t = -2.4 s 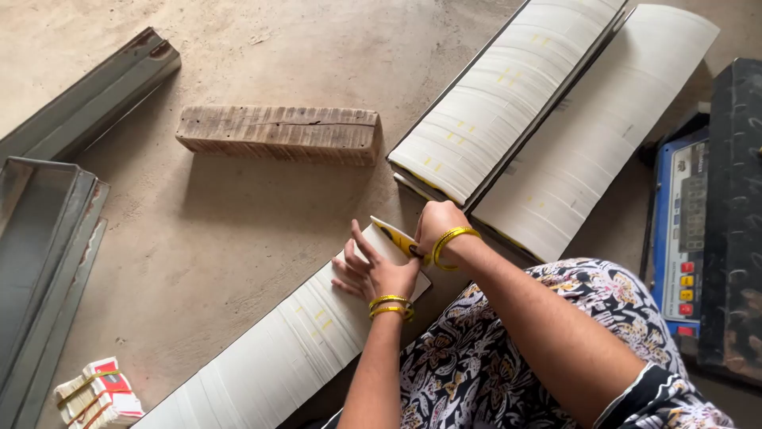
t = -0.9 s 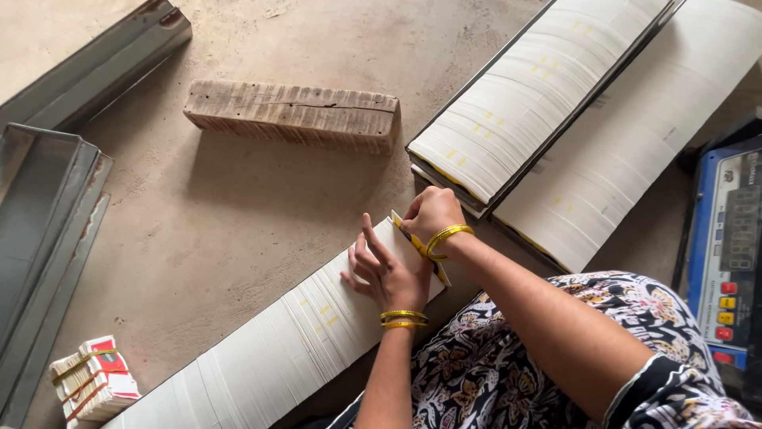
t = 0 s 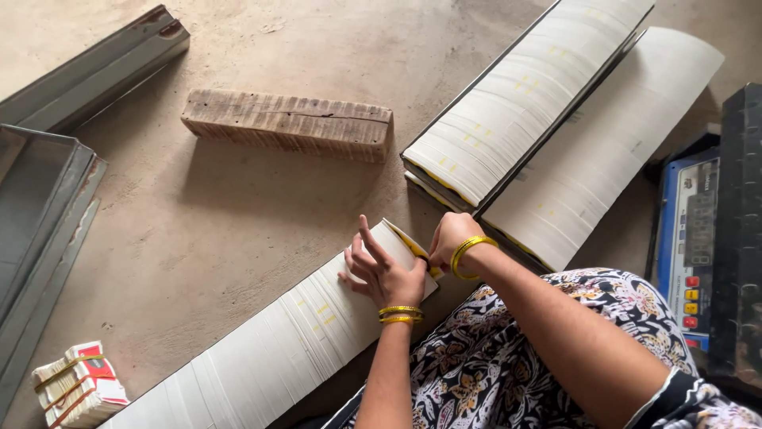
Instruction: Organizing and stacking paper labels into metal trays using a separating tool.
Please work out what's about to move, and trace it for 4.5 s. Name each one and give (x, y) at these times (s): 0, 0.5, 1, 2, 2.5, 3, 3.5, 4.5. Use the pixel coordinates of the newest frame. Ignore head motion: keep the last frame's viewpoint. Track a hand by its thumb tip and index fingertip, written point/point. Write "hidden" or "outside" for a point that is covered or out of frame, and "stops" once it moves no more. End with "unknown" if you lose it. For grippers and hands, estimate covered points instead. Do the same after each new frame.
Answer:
left hand: (422, 261)/(358, 219) (421, 264)/(361, 219) (426, 257)/(364, 219) (428, 244)/(363, 216) (416, 259)/(356, 220) (414, 258)/(352, 216) (432, 269)/(414, 232) (263, 423)/(256, 422)
right hand: (435, 262)/(437, 259) (433, 270)/(434, 270) (412, 230)/(416, 225) (401, 228)/(403, 225) (430, 262)/(432, 257) (434, 260)/(435, 258) (456, 290)/(466, 275) (406, 289)/(417, 254)

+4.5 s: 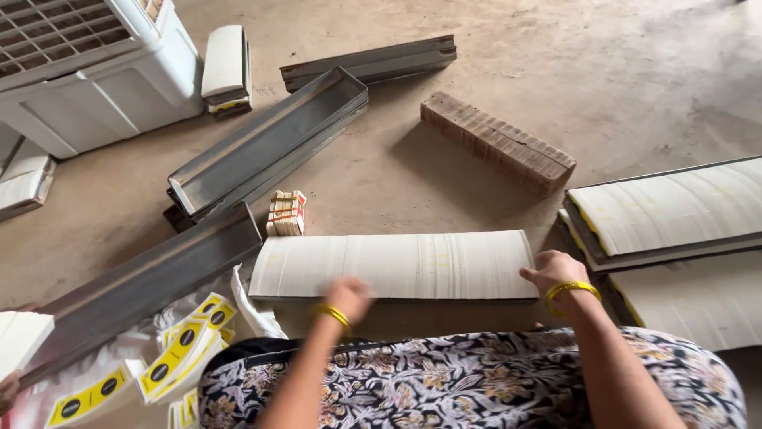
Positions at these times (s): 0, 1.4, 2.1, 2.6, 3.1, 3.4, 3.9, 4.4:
rubber-banded paper bundle: (286, 214) (290, 177) (341, 237) (249, 206) (266, 221) (284, 216) (276, 212) (325, 214)
left hand: (371, 295)/(366, 294) (301, 173)/(274, 165) (333, 232)/(337, 226) (255, 218)/(229, 191) (270, 220)/(253, 194) (282, 208)/(267, 181) (289, 227)/(277, 201) (320, 210)/(303, 184)
right hand: (519, 271)/(541, 257) (461, 224)/(460, 214) (374, 279)/(373, 274) (609, 311)/(612, 302) (575, 284)/(595, 279) (564, 273)/(588, 289) (550, 258)/(575, 263) (549, 257)/(571, 275)

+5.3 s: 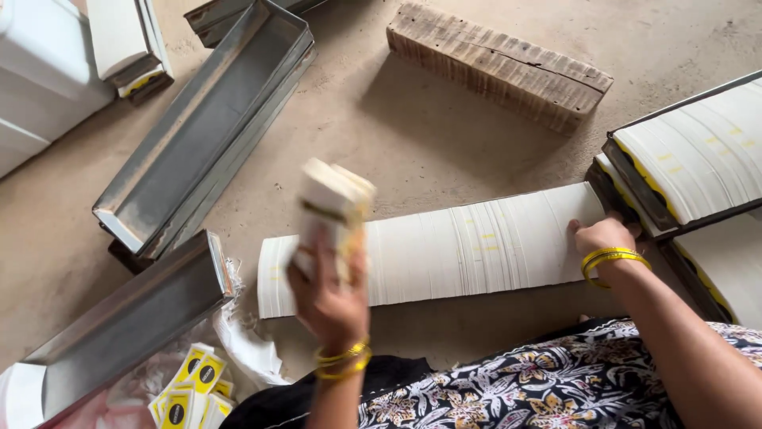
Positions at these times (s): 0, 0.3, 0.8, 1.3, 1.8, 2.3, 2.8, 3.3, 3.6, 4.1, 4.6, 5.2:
metal tray full of white labels: (435, 254) (435, 254) (435, 254) (435, 254) (435, 254) (435, 254) (435, 254) (435, 254) (435, 254) (435, 254) (435, 254) (405, 283)
rubber-banded paper bundle: (333, 217) (395, 189) (460, 218) (500, 183) (557, 216) (579, 138) (598, 235) (639, 258) (508, 147) (425, 173) stops
left hand: (357, 241)/(319, 218) (412, 219)/(386, 182) (467, 244)/(458, 205) (516, 217)/(487, 178) (564, 250)/(572, 205) (603, 167)/(591, 116) (596, 271)/(619, 233) (624, 278)/(644, 242) (509, 176)/(499, 132) (569, 237)/(545, 170) (521, 218)/(522, 176) (259, 280)/(235, 302)
right hand: (571, 220)/(607, 221) (567, 218)/(612, 200) (550, 210)/(572, 219) (598, 213)/(587, 211) (719, 165)/(696, 147) (758, 154)/(742, 137) outside outside (695, 160)/(669, 160) (612, 202)/(605, 209) (567, 229)/(563, 223) (547, 246)/(572, 233)

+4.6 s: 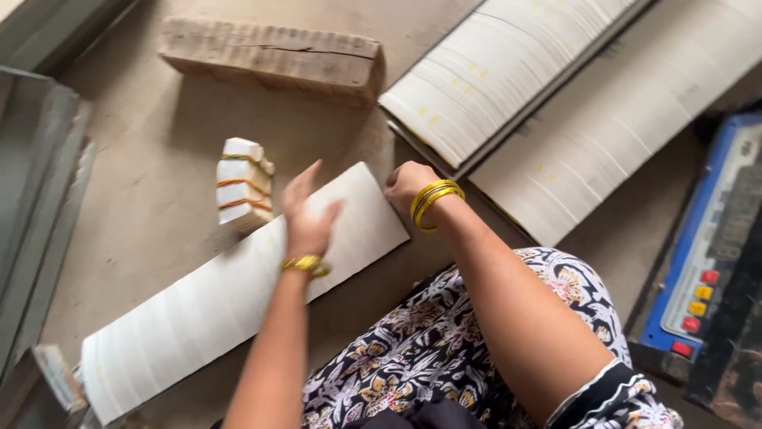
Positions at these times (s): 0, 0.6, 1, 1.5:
metal tray full of white labels: (244, 292) (258, 314) (259, 318) (184, 325)
left hand: (340, 204)/(317, 164) (105, 388)/(91, 423) (123, 382)/(115, 416) outside
right hand: (389, 195)/(389, 188) (387, 216)/(408, 192) (393, 215)/(417, 196) (376, 205)/(387, 155)

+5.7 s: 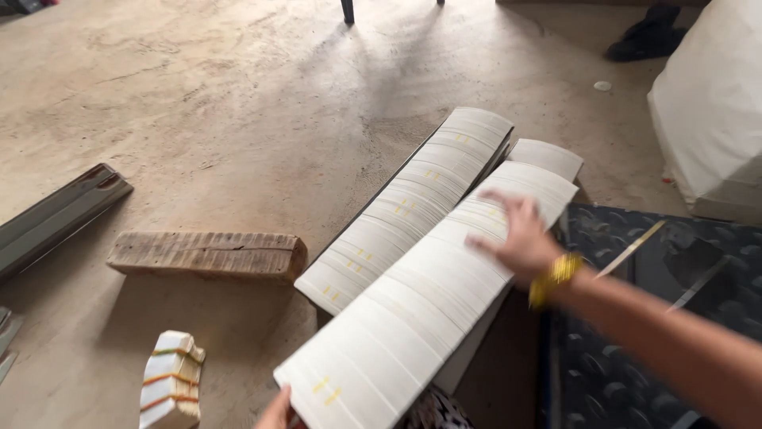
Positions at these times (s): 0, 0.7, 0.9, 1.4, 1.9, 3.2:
metal tray full of white labels: (429, 292) (434, 341) (433, 321) (450, 304) (446, 287) (456, 276)
left hand: (282, 379)/(296, 378) (311, 380)/(336, 374) (318, 365)/(341, 366) (353, 368)/(355, 377) (363, 372)/(368, 379) (384, 353)/(385, 359)
right hand: (469, 241)/(485, 196) outside/(434, 386) (406, 408)/(449, 362) (448, 307)/(483, 325) (453, 283)/(465, 288) (451, 373)/(448, 376)

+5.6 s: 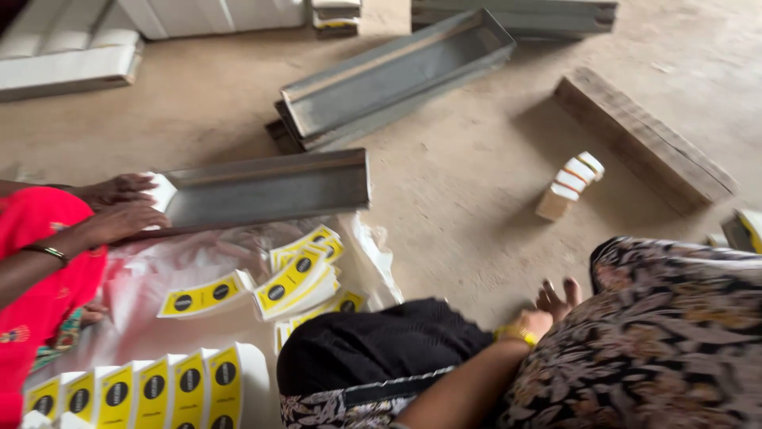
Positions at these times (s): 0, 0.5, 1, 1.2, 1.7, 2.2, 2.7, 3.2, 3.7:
rubber-banded paper bundle: (569, 185) (569, 185) (569, 185) (569, 185) (559, 206) (618, 292) hidden hidden hidden
wooden block: (643, 139) (643, 139) (643, 139) (643, 139) (643, 139) (643, 139) (642, 159) (638, 171) (620, 226)
metal tray with a few labels: (256, 193) (256, 193) (256, 193) (256, 193) (371, 205) (373, 204) (377, 208) (425, 199) (563, 213)
left hand: (520, 240)/(494, 243) (495, 302)/(474, 290) (494, 343)/(488, 336) (485, 330)/(483, 327) (416, 253)/(417, 231) (414, 236)/(421, 236) (431, 238)/(437, 238) (477, 215)/(483, 218) (596, 242)/(603, 246)

